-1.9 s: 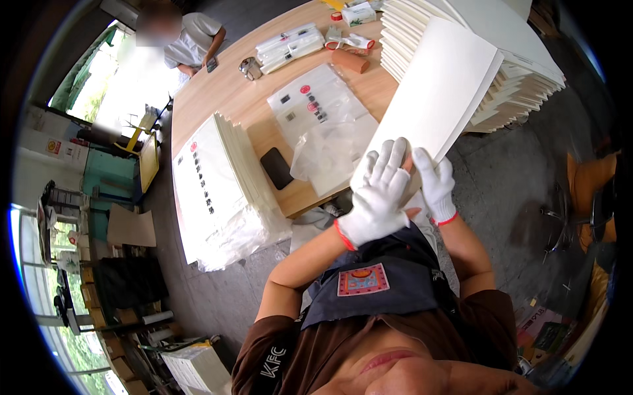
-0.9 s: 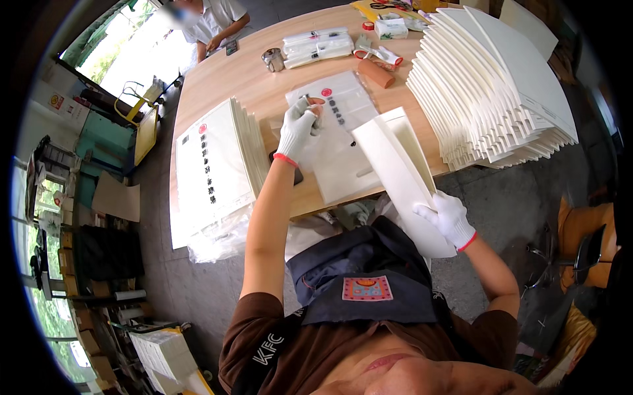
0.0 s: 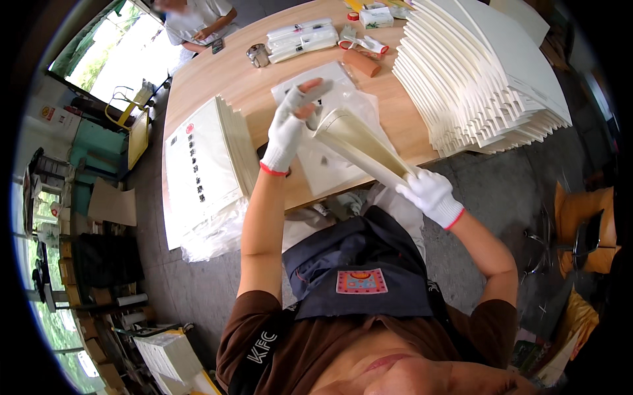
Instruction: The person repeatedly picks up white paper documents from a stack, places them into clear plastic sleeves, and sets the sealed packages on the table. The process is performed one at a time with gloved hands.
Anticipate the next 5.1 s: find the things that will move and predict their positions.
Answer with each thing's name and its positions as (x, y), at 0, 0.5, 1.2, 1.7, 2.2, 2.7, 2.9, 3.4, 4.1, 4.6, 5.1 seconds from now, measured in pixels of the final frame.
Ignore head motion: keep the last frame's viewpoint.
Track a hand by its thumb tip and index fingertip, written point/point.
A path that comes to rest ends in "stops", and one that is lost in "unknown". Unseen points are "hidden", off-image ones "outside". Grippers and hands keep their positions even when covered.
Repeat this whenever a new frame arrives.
white paper document: (368, 152) (376, 180) (366, 157) (346, 185) (341, 193) (337, 195) (333, 191) (318, 155) (335, 159) (188, 160) (201, 165)
clear printed plastic sleeve: (341, 123) (335, 137) (345, 121) (334, 156) (342, 182) (338, 196) (333, 191) (318, 159) (335, 163) (189, 165) (201, 168)
left hand: (314, 109)/(323, 84) (347, 165)/(359, 155) (369, 174)/(384, 167) (358, 207)/(362, 205) (306, 229)/(304, 235) (314, 253)/(311, 260) (294, 248)/(290, 251) (344, 218)/(349, 218) (303, 222)/(302, 224) (167, 238)/(169, 230) (292, 228)/(295, 228)
right hand: (400, 191)/(410, 185) (393, 201)/(399, 193) (376, 172)/(377, 158) (373, 217)/(374, 203) (397, 229)/(402, 231) (397, 204)/(398, 205) (375, 205)/(371, 201) (346, 171)/(348, 167) (392, 204)/(389, 205) (244, 179)/(257, 186) (314, 238)/(325, 234)

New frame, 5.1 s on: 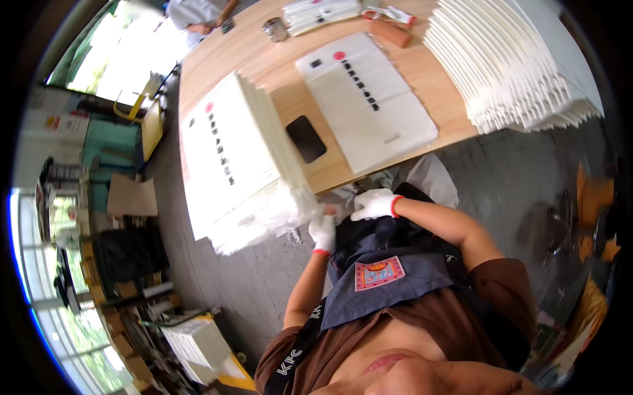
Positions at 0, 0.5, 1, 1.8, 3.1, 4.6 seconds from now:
white paper document: (559, 44) (559, 44) (559, 44) hidden (507, 113) (398, 110)
clear printed plastic sleeve: (366, 101) (374, 96) (373, 103) (402, 110) (371, 119) (376, 82)
left hand: (327, 208)/(329, 208) (385, 132)/(384, 131) (356, 82)/(358, 79) (419, 78)/(413, 49) (464, 206)/(470, 157) (452, 160)/(470, 153)
right hand: (354, 220)/(364, 214) (397, 171)/(399, 178) (403, 140)/(406, 145) (547, 80)/(556, 65) (483, 158)/(483, 151) (406, 135)/(404, 121)

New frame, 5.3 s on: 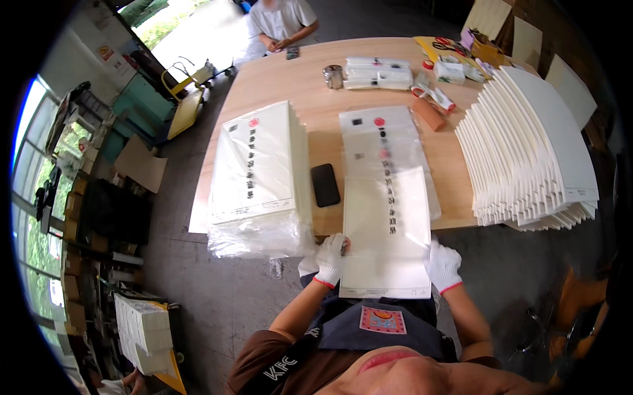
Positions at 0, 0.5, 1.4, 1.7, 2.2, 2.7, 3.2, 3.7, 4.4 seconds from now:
white paper document: (387, 232) (377, 240) (246, 171) stops
clear printed plastic sleeve: (387, 199) (378, 240) (246, 178) (246, 179) (248, 173) stops
clear printed plastic sleeve: (386, 143) (386, 143) (386, 143) (386, 143) (386, 143) (395, 165) (397, 165) (402, 172) (428, 185)
left hand: (348, 248)/(346, 246) (341, 300)/(336, 298) (287, 224)/(279, 219) (301, 247)/(296, 243) (367, 254)/(366, 247) (394, 205)/(393, 202) (384, 193)/(386, 189) (396, 168)/(402, 160) (433, 172)/(434, 144)
right hand: (426, 252)/(433, 253) (429, 288)/(427, 286) (276, 178)/(294, 180) (282, 176)/(299, 174) (290, 247)/(284, 239) (408, 243)/(404, 241) (389, 184)/(390, 186) (408, 206)/(412, 209) (543, 205)/(554, 190)

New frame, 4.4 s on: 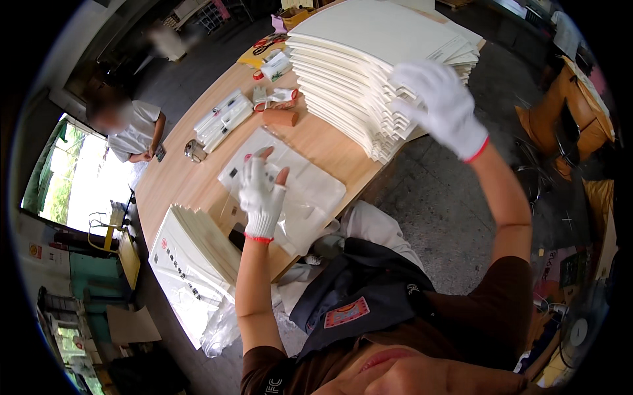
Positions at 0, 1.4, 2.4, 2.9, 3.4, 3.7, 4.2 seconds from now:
white paper document: (386, 30) (344, 218) (325, 222) (313, 239) (316, 246) (312, 248) (311, 243)
clear printed plastic sleeve: (282, 193) (271, 208) (275, 218) (287, 216) (313, 249) stops
left hand: (291, 172)/(273, 151) (283, 209)/(272, 195) (325, 230)/(324, 225) (282, 266)/(280, 267) (327, 323)/(321, 324) (327, 329)/(322, 329) (310, 292)/(300, 281)
right hand: (401, 108)/(398, 85) (383, 233)/(386, 223) (334, 241)/(329, 232) (353, 216)/(359, 211) (408, 277)/(417, 277) (402, 270)/(407, 276) (368, 249)/(365, 246)

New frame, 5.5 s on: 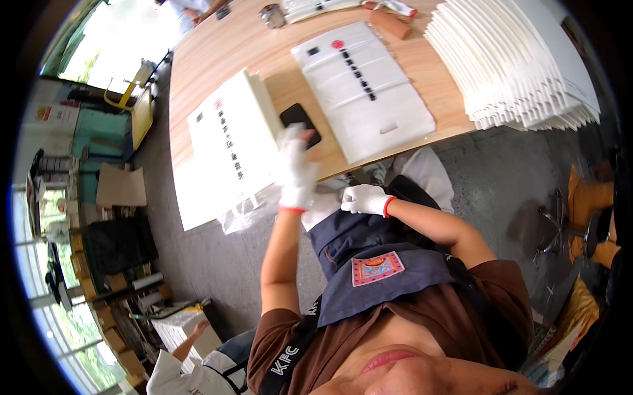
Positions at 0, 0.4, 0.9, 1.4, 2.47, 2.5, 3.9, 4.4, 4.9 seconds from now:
white paper document: (559, 49) (559, 49) (559, 49) (559, 49) (496, 89) (498, 90) (401, 126) (394, 146) (390, 166)
clear printed plastic sleeve: (362, 91) (373, 87) (385, 89) (405, 91) (429, 92) (429, 92) (399, 98) (388, 109) (391, 154)
left hand: (314, 151)/(305, 136) (381, 124)/(381, 124) (367, 75)/(370, 64) (391, 94)/(386, 71) (436, 99)/(425, 71) (449, 117)/(438, 79) (427, 156)/(440, 148) (400, 181)/(405, 180) (345, 220)/(342, 222)
right hand: (345, 206)/(351, 206) (380, 168)/(382, 172) (402, 129)/(402, 127) (404, 139)/(398, 124) (539, 139)/(539, 110) (526, 143)/(529, 111) (415, 142)/(413, 134) (422, 177)/(427, 159) (437, 208)/(446, 211)

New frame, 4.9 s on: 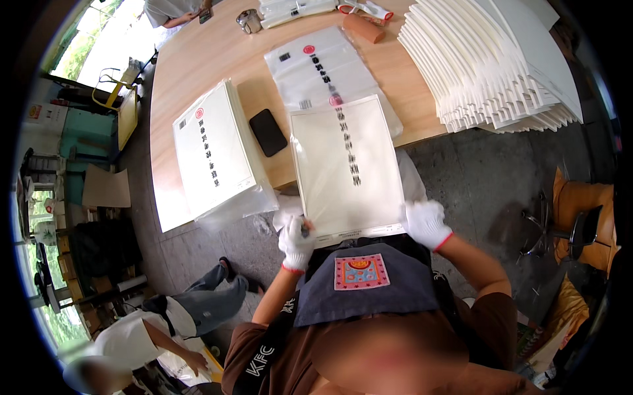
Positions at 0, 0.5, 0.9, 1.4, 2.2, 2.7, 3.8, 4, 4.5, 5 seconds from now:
white paper document: (348, 170) (347, 145) (346, 154) (192, 149) (210, 144) stops
clear printed plastic sleeve: (346, 158) (347, 154) (345, 161) (193, 154) (210, 148) stops
white paper document: (539, 49) (539, 49) (539, 49) (539, 49) (539, 49) (539, 49) (543, 49) (538, 55) (467, 93) (386, 144)
clear printed plastic sleeve: (326, 79) (326, 79) (326, 79) (326, 79) (332, 91) (343, 97) (373, 111) (373, 111) (373, 111) (331, 111)
left hand: (308, 224)/(305, 226) (314, 234)/(311, 232) (318, 207)/(311, 200) (186, 197)/(179, 188) (352, 132)/(350, 129) (315, 75)/(317, 69) (457, 54)/(453, 47) (479, 36)/(484, 48) (411, 126)/(400, 87) (322, 99)/(318, 75)
right hand: (402, 211)/(412, 214) (417, 215)/(422, 219) (398, 189)/(403, 185) (247, 160)/(263, 160) (333, 204)/(340, 203) (362, 127)/(368, 137) (528, 65)/(535, 67) (513, 82)/(519, 79) (481, 148)/(490, 112) (431, 193)/(438, 186)

